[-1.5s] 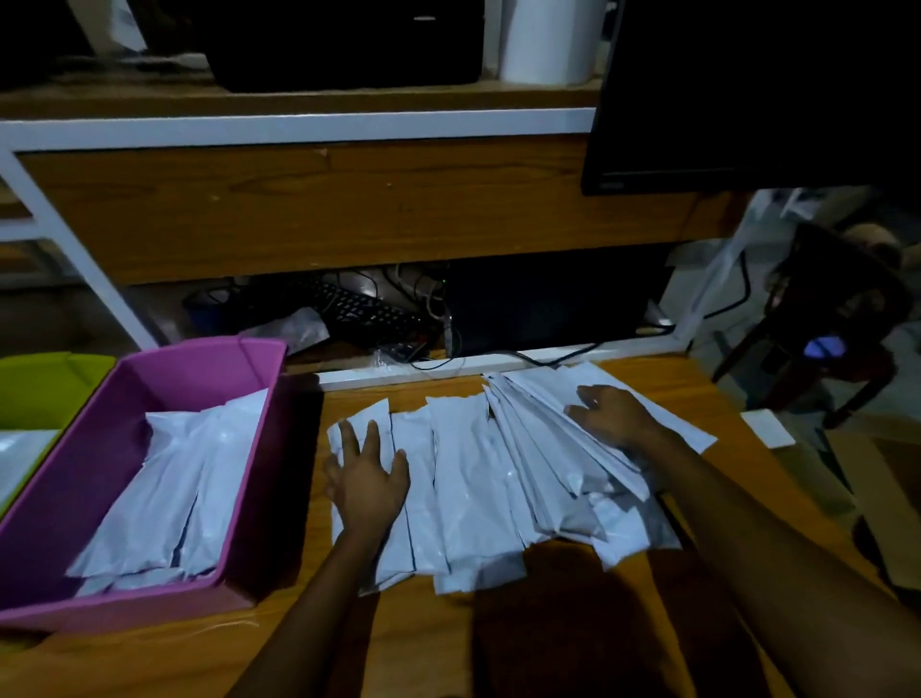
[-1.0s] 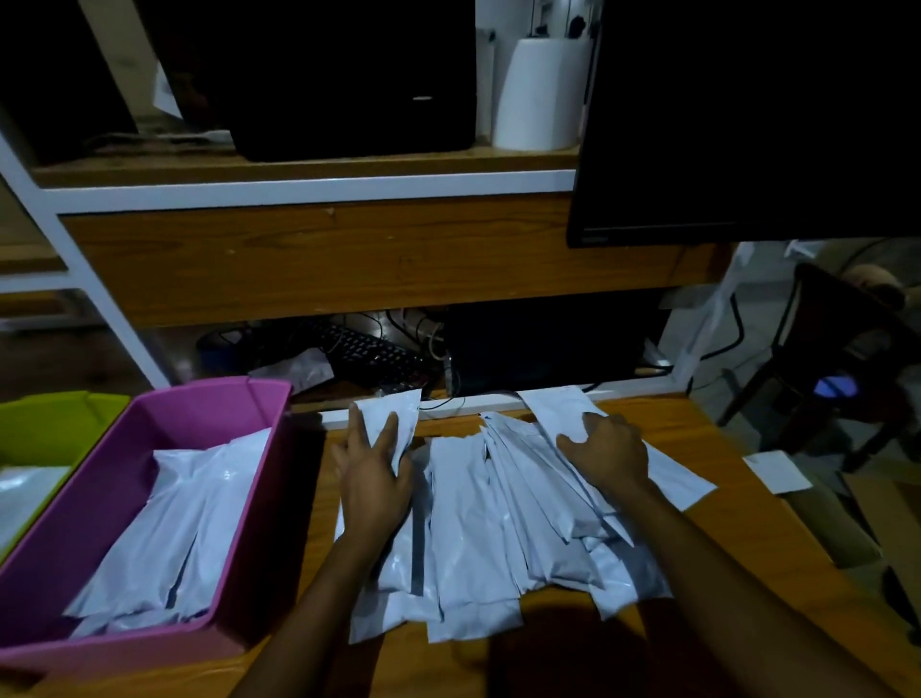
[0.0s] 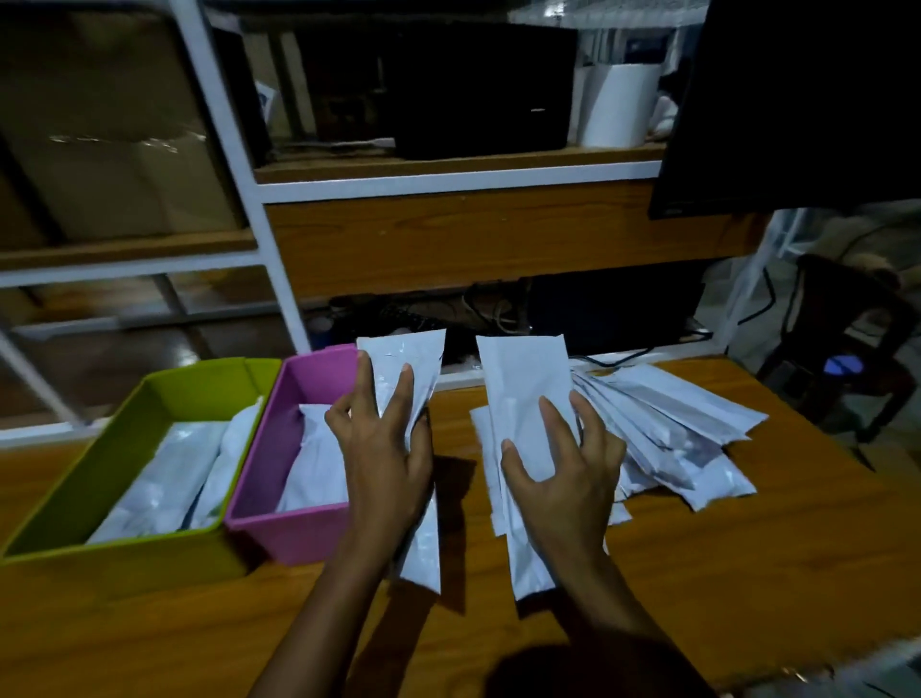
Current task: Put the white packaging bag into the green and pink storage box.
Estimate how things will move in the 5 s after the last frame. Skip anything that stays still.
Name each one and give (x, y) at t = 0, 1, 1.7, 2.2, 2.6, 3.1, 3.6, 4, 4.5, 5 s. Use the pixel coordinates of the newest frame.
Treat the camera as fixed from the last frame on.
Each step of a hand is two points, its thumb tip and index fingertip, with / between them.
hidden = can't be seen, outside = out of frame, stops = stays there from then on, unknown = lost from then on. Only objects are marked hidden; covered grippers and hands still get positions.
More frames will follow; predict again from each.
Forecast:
white packaging bag: (403, 453) (296, 435) (320, 463) (319, 464) (313, 451) stops
white packaging bag: (532, 453) (354, 424) (378, 448) (371, 448) (379, 443) stops
white packaging bag: (486, 463) (486, 463) (486, 463) (486, 463) (486, 463) (486, 463) (486, 463) (512, 463) (511, 460) (511, 429)
left hand: (418, 416)/(412, 369) (324, 416)/(315, 399) (329, 479)/(336, 412) (326, 465)/(331, 434) (363, 429)/(348, 387) (522, 545)/(495, 478) (527, 454)/(504, 423) (526, 431)/(490, 420) (520, 436)/(506, 419) (520, 415)/(508, 383)
right hand: (507, 441)/(542, 402) (334, 408)/(360, 393) (375, 472)/(367, 410) (362, 473)/(366, 407) (398, 436)/(409, 372) (582, 536)/(610, 465) (581, 457)/(592, 421) (546, 422)/(551, 407) (564, 440)/(546, 406) (580, 428)/(570, 392)

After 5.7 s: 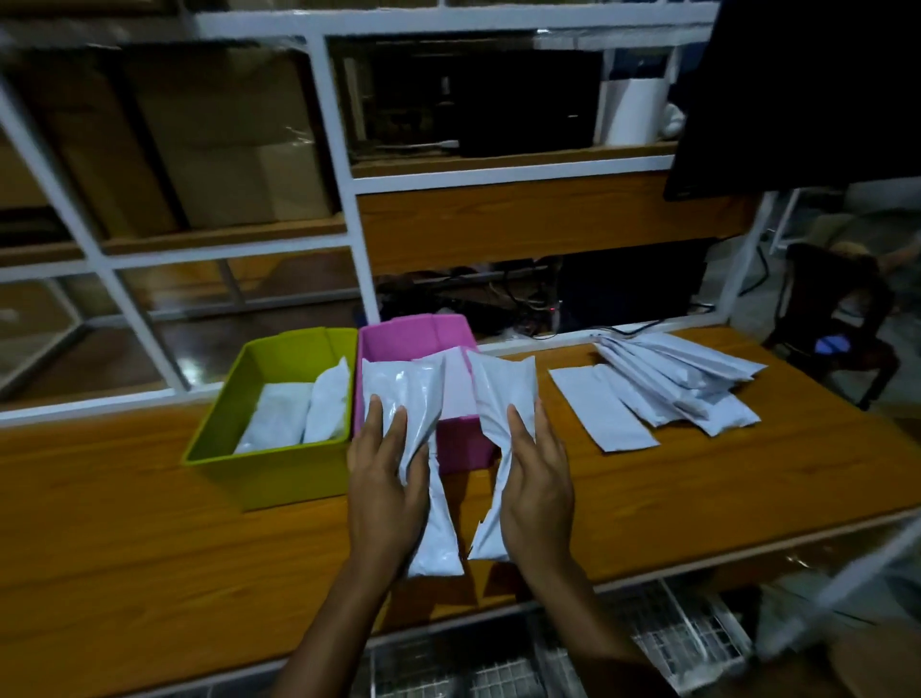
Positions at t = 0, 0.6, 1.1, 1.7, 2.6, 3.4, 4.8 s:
white packaging bag: (413, 463) (230, 390) (271, 417) (282, 438) (265, 420) stops
white packaging bag: (504, 453) (286, 365) (308, 399) (330, 417) (320, 404) stops
left hand: (420, 449)/(402, 406) (232, 369)/(223, 351) (291, 404)/(276, 378) (285, 430)/(286, 391) (290, 389)/(281, 354) (515, 423)/(495, 379) (598, 394)/(591, 379)
right hand: (514, 449)/(509, 405) (301, 352)/(296, 324) (307, 396)/(308, 386) (332, 439)/(317, 379) (303, 381)/(308, 322) (571, 431)/(604, 370) (666, 340)/(667, 326)

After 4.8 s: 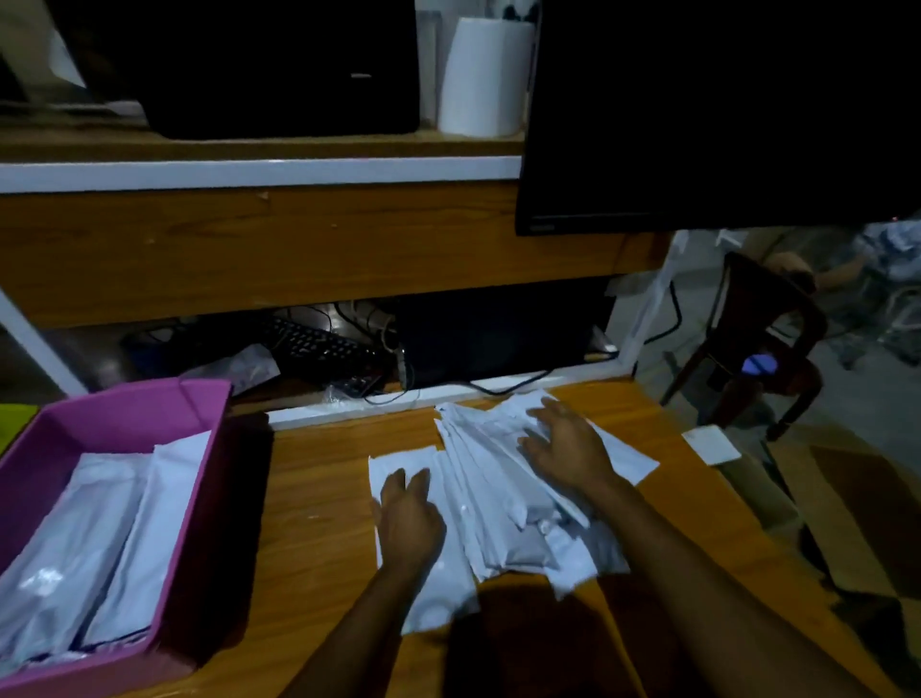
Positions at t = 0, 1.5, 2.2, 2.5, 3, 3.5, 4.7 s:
white packaging bag: (422, 535) (244, 605) outside outside (48, 525) (69, 549) (56, 536)
white packaging bag: (540, 446) (421, 543) outside outside (121, 503) (184, 527) (160, 513)
left hand: (424, 509)/(425, 477) (269, 542)/(283, 490) outside outside (70, 487)/(81, 482) (80, 585)/(127, 471) (9, 547)/outside
right hand: (521, 438)/(530, 409) (434, 522)/(436, 496) outside outside (129, 479)/(137, 478) (176, 562)/(167, 465) (50, 590)/(92, 474)

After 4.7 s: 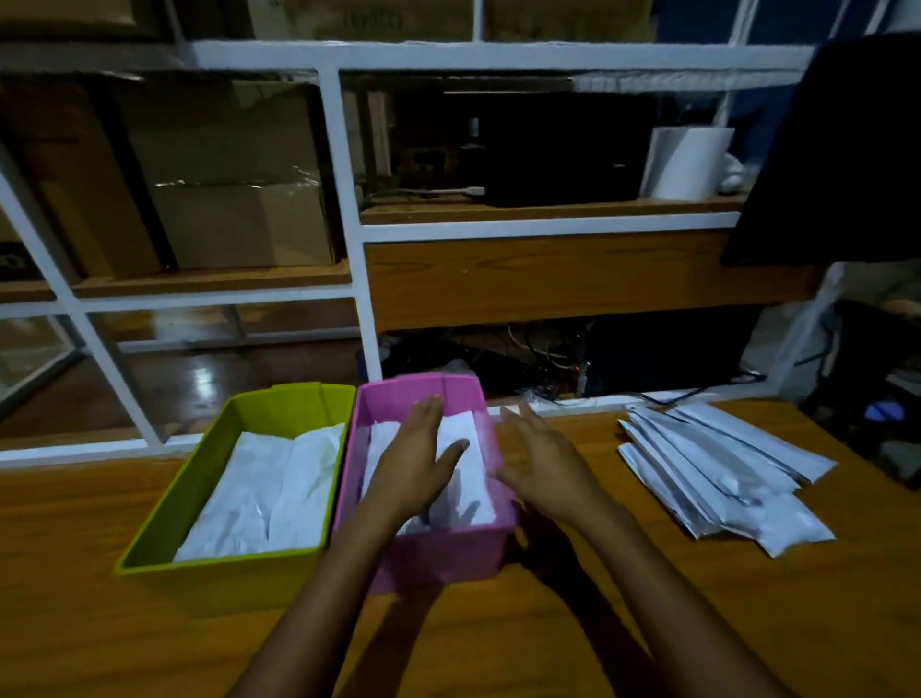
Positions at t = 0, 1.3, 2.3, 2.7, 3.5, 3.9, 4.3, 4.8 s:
white packaging bag: hidden (724, 449) (701, 442) (719, 451) (719, 542) (433, 581) (190, 511) (223, 478)
white packaging bag: hidden (787, 422) (752, 418) (801, 419) (834, 559) (569, 568) (313, 497) (271, 451)
left hand: (466, 437)/(438, 393) (734, 415)/(709, 401) (724, 428)/(676, 417) (723, 467)/(710, 461) (714, 563)/(688, 495) (450, 598)/(431, 526) (220, 526)/(225, 467) (249, 474)/(247, 471)
right hand: (488, 466)/(498, 401) (802, 432)/(803, 412) (768, 423)/(756, 415) (814, 421)/(806, 417) (840, 548)/(841, 521) (578, 564)/(585, 524) (342, 481)/(353, 452) (288, 431)/(289, 434)

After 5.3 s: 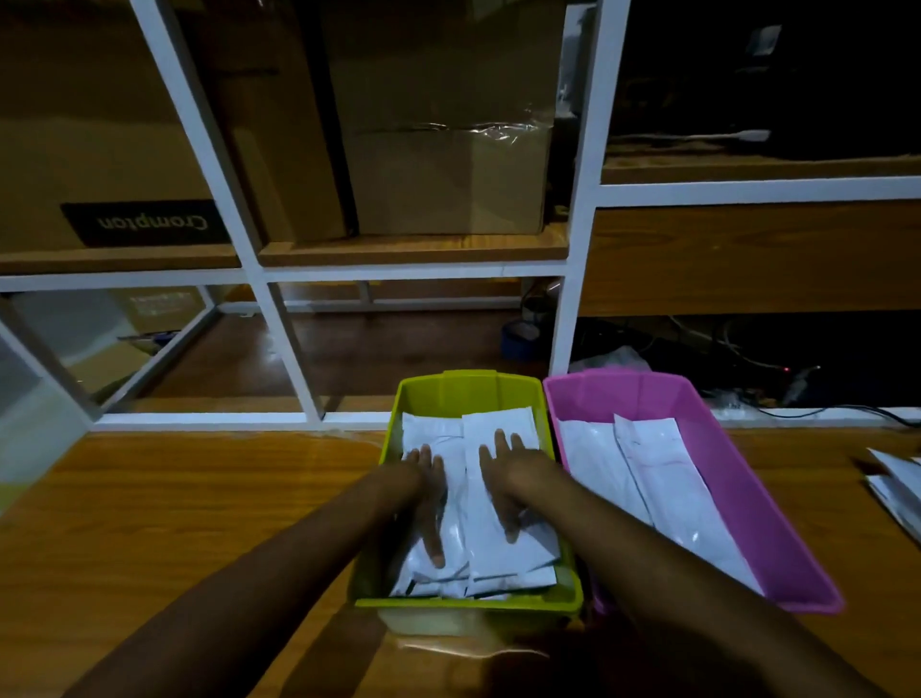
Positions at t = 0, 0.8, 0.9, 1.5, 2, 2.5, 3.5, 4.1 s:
left hand: (441, 530)/(437, 443) (455, 494)/(453, 398) (474, 445)/(461, 366) outside outside outside outside outside
right hand: (518, 525)/(484, 434) (505, 471)/(512, 427) (513, 474)/(528, 411) outside outside outside outside outside

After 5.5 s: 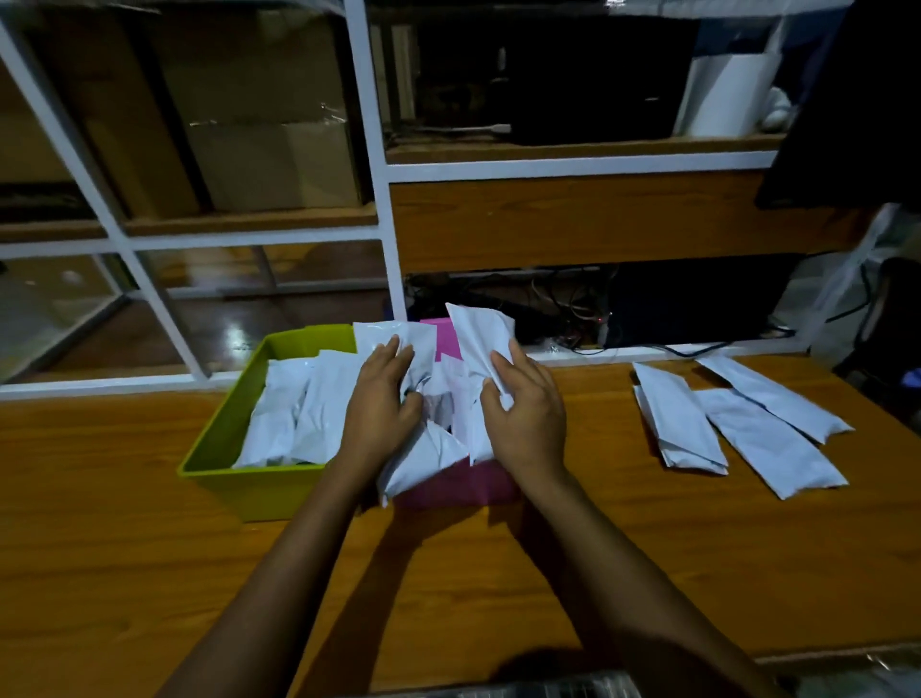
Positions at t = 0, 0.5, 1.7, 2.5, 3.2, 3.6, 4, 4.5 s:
white packaging bag: (485, 379) (469, 407) (479, 403) stops
white packaging bag: (679, 414) (679, 414) (679, 414) (679, 414) (681, 418) (667, 421) (668, 412) (645, 398)
white packaging bag: (770, 443) (770, 443) (770, 443) (770, 443) (751, 434) (753, 442) (753, 444) (759, 422)
left hand: (414, 389)/(406, 347) (447, 422)/(428, 367) (474, 383)/(455, 330) (689, 466)/(667, 409) (720, 378)/(697, 361) (711, 406)/(682, 388) (705, 390)/(677, 380) (674, 391)/(657, 365)
right hand: (485, 381)/(492, 350) (463, 401)/(465, 379) (508, 389)/(521, 337) (792, 486)/(809, 444) (762, 425)/(768, 414) (738, 444)/(745, 426) (728, 444)/(739, 424) (738, 422)/(752, 400)

